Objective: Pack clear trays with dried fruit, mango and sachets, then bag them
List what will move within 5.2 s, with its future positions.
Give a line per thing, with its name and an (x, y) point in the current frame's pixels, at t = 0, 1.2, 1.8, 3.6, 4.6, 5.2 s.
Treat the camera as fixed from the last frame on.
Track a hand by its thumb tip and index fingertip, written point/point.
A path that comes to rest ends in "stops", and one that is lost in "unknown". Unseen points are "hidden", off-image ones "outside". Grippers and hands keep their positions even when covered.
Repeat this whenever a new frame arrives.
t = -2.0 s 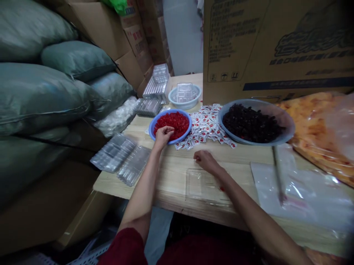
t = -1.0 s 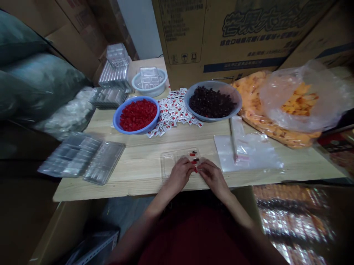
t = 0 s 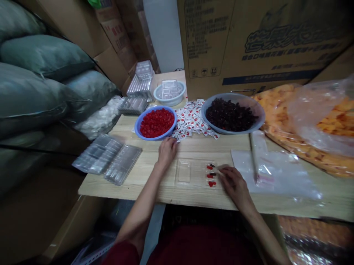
white and red sachet: hidden (210, 156) (193, 165) (196, 167) stops
white and red sachet: hidden (199, 167) (190, 172) (194, 180) stops
left hand: (178, 144)/(179, 142) (195, 163)/(195, 160) (190, 167)/(190, 162) unknown
right hand: (222, 176)/(219, 172) (211, 155)/(209, 153) (202, 173)/(197, 169) outside (205, 172)/(201, 168) outside/(344, 120)

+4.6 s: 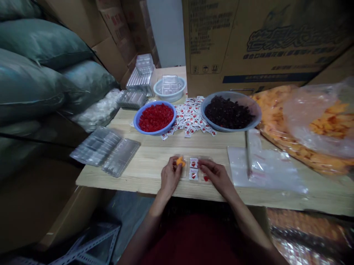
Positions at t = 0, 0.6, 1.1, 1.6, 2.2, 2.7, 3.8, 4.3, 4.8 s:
clear compartment tray: (194, 169) (192, 165) (191, 161) (195, 167) (201, 164) (201, 164) (183, 170) (168, 172) (168, 172)
dried mango piece: hidden hidden hidden hidden outside (206, 158) (178, 173) (176, 173) (174, 172)
right hand: (203, 165)/(199, 162) (350, 123)/(338, 121) (336, 112)/(341, 110) outside outside (207, 155)/(207, 155) (183, 164)/(179, 164) (200, 154)/(187, 153) (205, 168)/(201, 165)

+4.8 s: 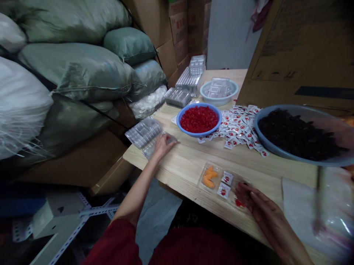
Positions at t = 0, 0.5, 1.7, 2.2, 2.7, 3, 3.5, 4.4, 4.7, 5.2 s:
clear compartment tray: (225, 185) (225, 185) (224, 179) (245, 198) (246, 185) (245, 184) (240, 184) (245, 182) (258, 188) (288, 211)
clear tray lid: (160, 146) (160, 142) (222, 179) (236, 194) (235, 182) (234, 181) (230, 180) (235, 180) (246, 184) (271, 205)
white and red sachet: (227, 179) (227, 179) (227, 179) (234, 185) (230, 174) (229, 172) (225, 171) (230, 171) (239, 173) (262, 193)
white and red sachet: (223, 191) (223, 191) (223, 191) (231, 201) (233, 191) (232, 190) (228, 188) (234, 188) (244, 193) (267, 215)
dried mango piece: (211, 173) (211, 173) (211, 173) (217, 180) (214, 175) (213, 173) (209, 174) (214, 174) (222, 177) (241, 192)
dried mango piece: (208, 182) (208, 182) (208, 182) (224, 196) (227, 190) (226, 190) (221, 191) (227, 189) (238, 195) (262, 215)
clear plastic bag: hidden hidden hidden hidden hidden hidden (319, 213) (311, 210) (311, 210) (315, 207)
stack of clear plastic bags: (324, 217) (324, 217) (324, 217) (324, 217) (347, 224) (346, 222) outside stops
red dried fruit piece: (239, 203) (239, 203) (239, 203) (250, 212) (252, 194) (250, 191) (246, 189) (253, 188) (266, 194) (291, 222)
left hand: (176, 141)/(170, 139) (164, 133)/(164, 134) (202, 171)/(204, 167) (221, 187)/(219, 179) (223, 183)/(222, 177) (222, 182)/(222, 175) (218, 184)/(217, 176) (222, 181)/(222, 175) (234, 184)/(232, 178) (257, 204)/(250, 194)
right hand: (252, 193)/(243, 185) (251, 205)/(241, 194) (241, 189)/(245, 179) (262, 204)/(264, 190) (331, 211)/(352, 203) outside (292, 226)/(287, 228) (302, 210)/(306, 221) (303, 215)/(305, 221) (318, 223)/(317, 225)

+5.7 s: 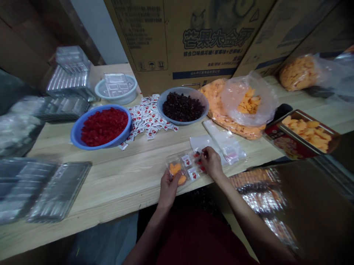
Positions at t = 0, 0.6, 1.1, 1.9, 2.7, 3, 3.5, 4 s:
clear compartment tray: (189, 167) (192, 166) (194, 164) (190, 162) (190, 164) (191, 166) (192, 162) (192, 159)
clear tray lid: (189, 167) (192, 166) (194, 164) (190, 162) (190, 164) (191, 166) (192, 162) (192, 159)
clear plastic bag: (205, 149) (205, 150) (205, 152) (204, 151) (204, 152) (205, 153) (203, 152) (197, 156)
right hand: (203, 155)/(202, 154) (208, 162)/(207, 164) (221, 159)/(217, 156) (207, 168)/(204, 161) (191, 153)/(190, 156) (209, 167)/(206, 167) (197, 165)/(197, 159) (182, 168)/(180, 173)

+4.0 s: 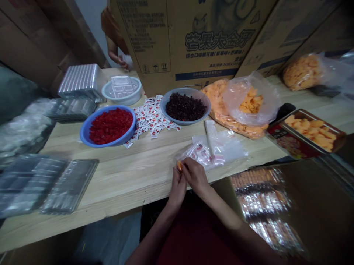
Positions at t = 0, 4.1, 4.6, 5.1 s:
left hand: (186, 170)/(185, 163) (24, 190)/(23, 193) (23, 191)/(22, 194) outside

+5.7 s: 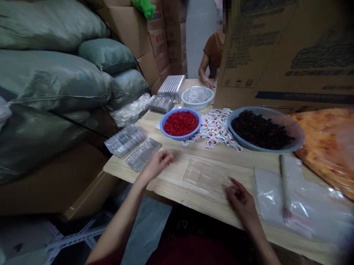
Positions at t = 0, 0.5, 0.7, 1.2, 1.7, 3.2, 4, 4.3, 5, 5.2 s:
red dried fruit piece: hidden hidden (182, 125) (226, 170) hidden (223, 170) stops
dark dried fruit piece: hidden hidden hidden (268, 129) (223, 169) (228, 169) stops
dark dried fruit piece: hidden hidden hidden hidden hidden (248, 134) (225, 178) stops
left hand: (177, 157)/(176, 163) (183, 129)/(183, 129) (182, 125)/(182, 124) (226, 172)/(228, 173) (207, 153)/(210, 152) (222, 176)/(225, 174) (201, 150)/(204, 148) (187, 131)/(188, 129) (193, 130)/(192, 127) (188, 122)/(187, 122)
right hand: (227, 188)/(231, 179) (268, 152)/(265, 149) (258, 134)/(256, 133) (267, 129)/(269, 128) (225, 170)/(223, 174) (250, 136)/(248, 135) (226, 178)/(223, 179) (228, 180)/(223, 181) (237, 187)/(233, 183) (240, 191)/(235, 189)

